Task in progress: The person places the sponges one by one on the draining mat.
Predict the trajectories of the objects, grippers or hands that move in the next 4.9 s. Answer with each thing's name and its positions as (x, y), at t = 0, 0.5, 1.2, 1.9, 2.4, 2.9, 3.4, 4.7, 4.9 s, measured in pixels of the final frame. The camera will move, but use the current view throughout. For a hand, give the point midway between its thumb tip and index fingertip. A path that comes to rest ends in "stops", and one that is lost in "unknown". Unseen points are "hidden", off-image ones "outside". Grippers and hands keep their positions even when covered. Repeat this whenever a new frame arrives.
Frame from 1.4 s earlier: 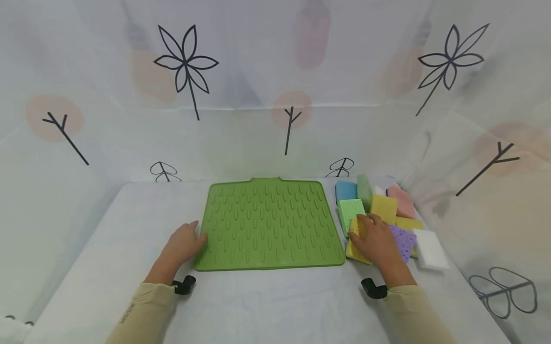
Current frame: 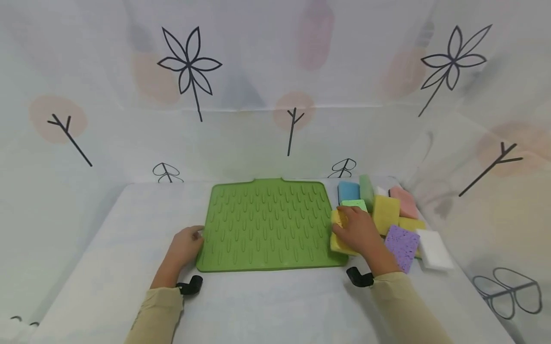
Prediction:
yellow contoured sponge: (345, 233) (328, 231) (307, 230) (286, 229) (274, 230) (259, 232) (246, 233) (219, 242) (219, 243)
right hand: (346, 216) (328, 215) (307, 215) (285, 214) (273, 215) (257, 216) (243, 218) (219, 228) (219, 229)

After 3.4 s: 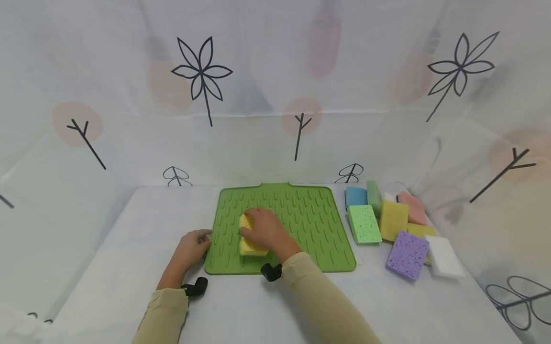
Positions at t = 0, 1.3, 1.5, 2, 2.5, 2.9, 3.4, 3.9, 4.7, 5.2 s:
yellow contoured sponge: (253, 235) (227, 244) stops
right hand: (251, 221) (227, 230) (227, 231) (225, 231) (234, 223) (256, 218) (279, 212) (304, 209) (328, 210) (344, 212)

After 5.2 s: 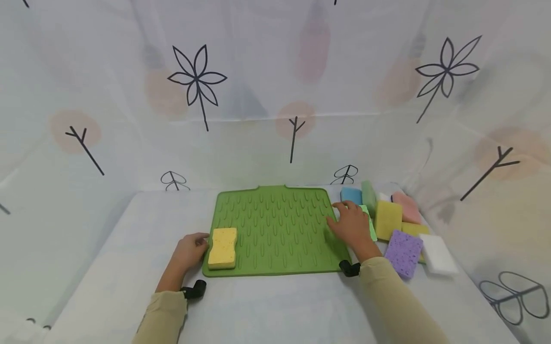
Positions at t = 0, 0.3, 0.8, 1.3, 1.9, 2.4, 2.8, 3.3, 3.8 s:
light green porous sponge: (361, 225) (360, 224) (360, 223) (359, 222) (350, 218) (339, 216) (328, 214) (315, 213) (302, 213)
right hand: (339, 212) (348, 211) (355, 216) (358, 216) (349, 209) (339, 207) (327, 207) (314, 206) (302, 206)

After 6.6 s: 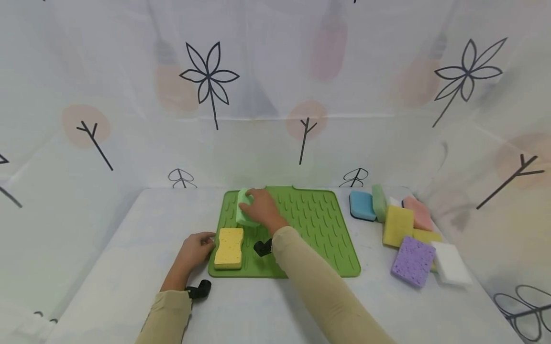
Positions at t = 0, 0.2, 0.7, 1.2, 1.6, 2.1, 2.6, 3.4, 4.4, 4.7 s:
light green porous sponge: (249, 207) (245, 207) (239, 208) (236, 209) stops
right hand: (250, 199) (248, 198) (243, 199) (238, 200) (238, 203) (238, 206) (238, 205) (255, 195) (282, 200) (293, 202)

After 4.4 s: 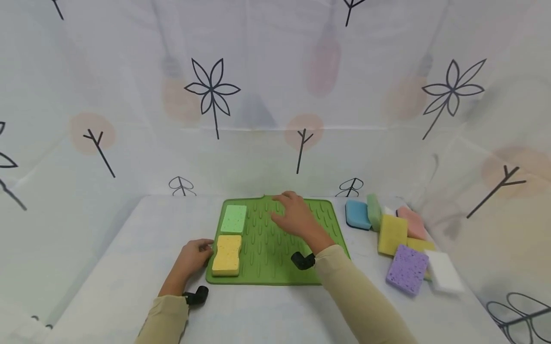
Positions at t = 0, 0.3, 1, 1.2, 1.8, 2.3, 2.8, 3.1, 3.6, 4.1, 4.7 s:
right hand: (280, 206) (291, 208) (313, 214) (319, 217) (341, 223) (363, 230) (379, 235) (389, 240) (400, 247) (406, 250) (404, 251)

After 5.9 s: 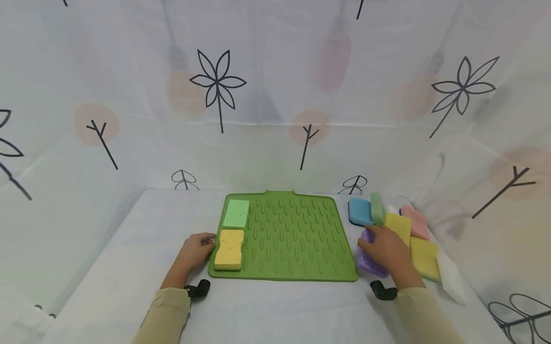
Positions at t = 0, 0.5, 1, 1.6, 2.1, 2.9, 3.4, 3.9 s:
purple porous sponge: (375, 252) (361, 248) (346, 245) (331, 244) (317, 243) (293, 246) (281, 245) (273, 246)
right hand: (372, 234) (359, 229) (343, 227) (328, 227) (313, 227) (289, 230) (277, 229) (268, 230)

